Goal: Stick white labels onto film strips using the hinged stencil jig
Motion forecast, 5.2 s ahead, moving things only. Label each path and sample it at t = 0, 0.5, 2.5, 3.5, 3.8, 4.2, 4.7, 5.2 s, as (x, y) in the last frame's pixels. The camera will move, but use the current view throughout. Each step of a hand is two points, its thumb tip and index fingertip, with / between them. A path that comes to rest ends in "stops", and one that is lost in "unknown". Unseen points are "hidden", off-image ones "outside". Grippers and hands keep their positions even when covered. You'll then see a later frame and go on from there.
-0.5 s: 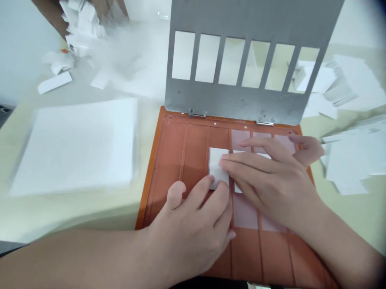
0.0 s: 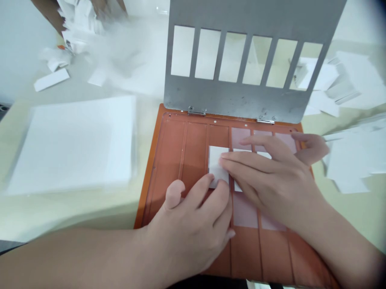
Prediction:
white label with clear film strip: (218, 165) (218, 165) hidden (331, 151) (327, 150) (326, 148) (356, 135) (371, 133)
left hand: (229, 226)/(225, 197) (229, 226)/(225, 197) (228, 197)/(247, 141) (237, 195)/(246, 166) (237, 192)/(246, 169) (238, 193)/(246, 170) (237, 189)/(244, 170) (235, 189)/(236, 174)

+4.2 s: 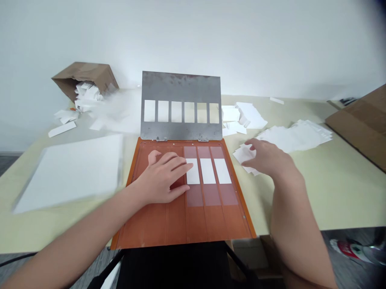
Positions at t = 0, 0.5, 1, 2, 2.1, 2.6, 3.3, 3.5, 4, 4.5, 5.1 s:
white label with clear film strip: (244, 153) (257, 145) (265, 142) hidden hidden hidden hidden hidden hidden hidden hidden
left hand: (186, 184)/(190, 170) (185, 182)/(189, 170) (186, 183)/(186, 174) (192, 206)/(182, 187) (192, 203)/(183, 187) (187, 175)/(179, 172) (195, 199)/(191, 187) (195, 201)/(191, 184) (196, 202)/(191, 184) (201, 215)/(197, 193) (204, 220)/(199, 188)
right hand: (248, 164)/(246, 147) (263, 155)/(259, 140) (267, 147)/(268, 137) (195, 171)/(197, 175) (195, 172)/(196, 175) (194, 188)/(196, 178) (196, 171)/(197, 176) (197, 169)/(197, 174) (196, 166)/(198, 171) (195, 166)/(198, 172) (194, 166)/(195, 163)

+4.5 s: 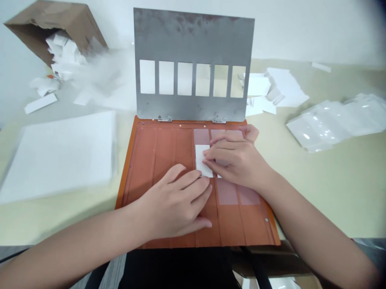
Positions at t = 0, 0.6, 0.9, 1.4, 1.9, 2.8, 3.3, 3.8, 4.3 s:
left hand: (214, 219)/(209, 189) (219, 226)/(211, 183) stops
right hand: (208, 155)/(210, 162) (205, 155)/(207, 151) (204, 153)/(205, 142) (209, 148)/(202, 141) (211, 150)/(205, 149) (212, 159)/(206, 166) (214, 160)/(207, 167) (216, 160)/(207, 168) (216, 163)/(206, 167)

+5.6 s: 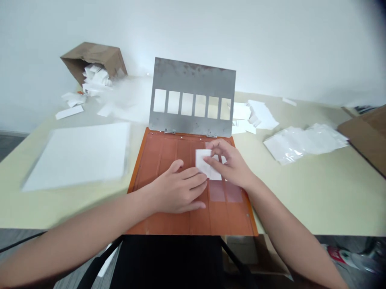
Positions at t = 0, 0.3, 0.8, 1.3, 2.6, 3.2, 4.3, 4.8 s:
white label with clear film strip: (205, 163) (263, 149) (260, 160) (260, 160) (260, 160) (259, 159) (266, 151) (266, 151)
left hand: (206, 204)/(203, 185) (205, 195)/(203, 182) (210, 171)/(208, 168) (207, 172)/(208, 171) (206, 174)/(207, 174) (206, 174)/(207, 175) (210, 190)/(211, 188) (209, 211)/(216, 199)
right hand: (207, 156)/(208, 151) (263, 141)/(259, 137) (261, 128)/(257, 124) (286, 149)/(285, 145) (279, 150)/(281, 145) (255, 159)/(261, 152) (218, 164)/(216, 163) (217, 165)/(215, 166)

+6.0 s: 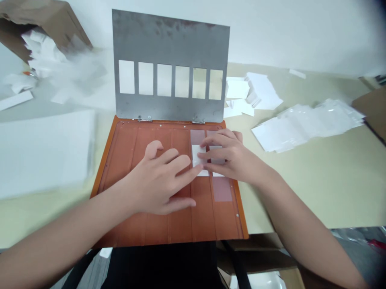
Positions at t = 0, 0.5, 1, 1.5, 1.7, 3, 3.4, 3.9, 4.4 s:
left hand: (194, 198)/(198, 169) (194, 206)/(197, 177) (198, 211)/(199, 177) (198, 211)/(198, 178) (199, 213)/(199, 177) (198, 217)/(200, 184) stops
right hand: (202, 163)/(201, 162) (202, 158)/(203, 161) (202, 157)/(204, 161) (204, 154)/(210, 161) (205, 153)/(210, 160) (207, 145)/(200, 137) (206, 145)/(200, 132) (209, 157)/(203, 162) (210, 158)/(198, 163)

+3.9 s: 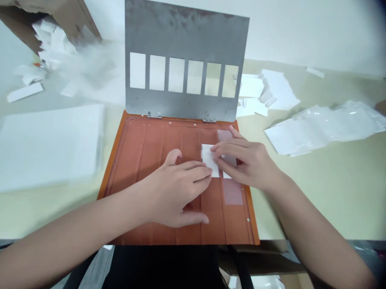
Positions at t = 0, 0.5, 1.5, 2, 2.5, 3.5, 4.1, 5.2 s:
white label with clear film strip: (210, 161) (210, 160) (210, 160) (210, 160) (210, 160) (255, 139) hidden hidden
left hand: (209, 219)/(209, 183) (209, 219)/(208, 185) (213, 224)/(209, 182) (208, 225)/(207, 184) (210, 226)/(208, 183) (207, 225)/(214, 187) (205, 220)/(215, 186) (220, 208)/(228, 167)
right hand: (221, 157)/(214, 163) (222, 158)/(209, 163) (222, 160)/(211, 165) (227, 163)/(214, 170) (231, 159)/(215, 160) (256, 129)/(254, 126) (234, 157)/(229, 147) (233, 162)/(229, 159)

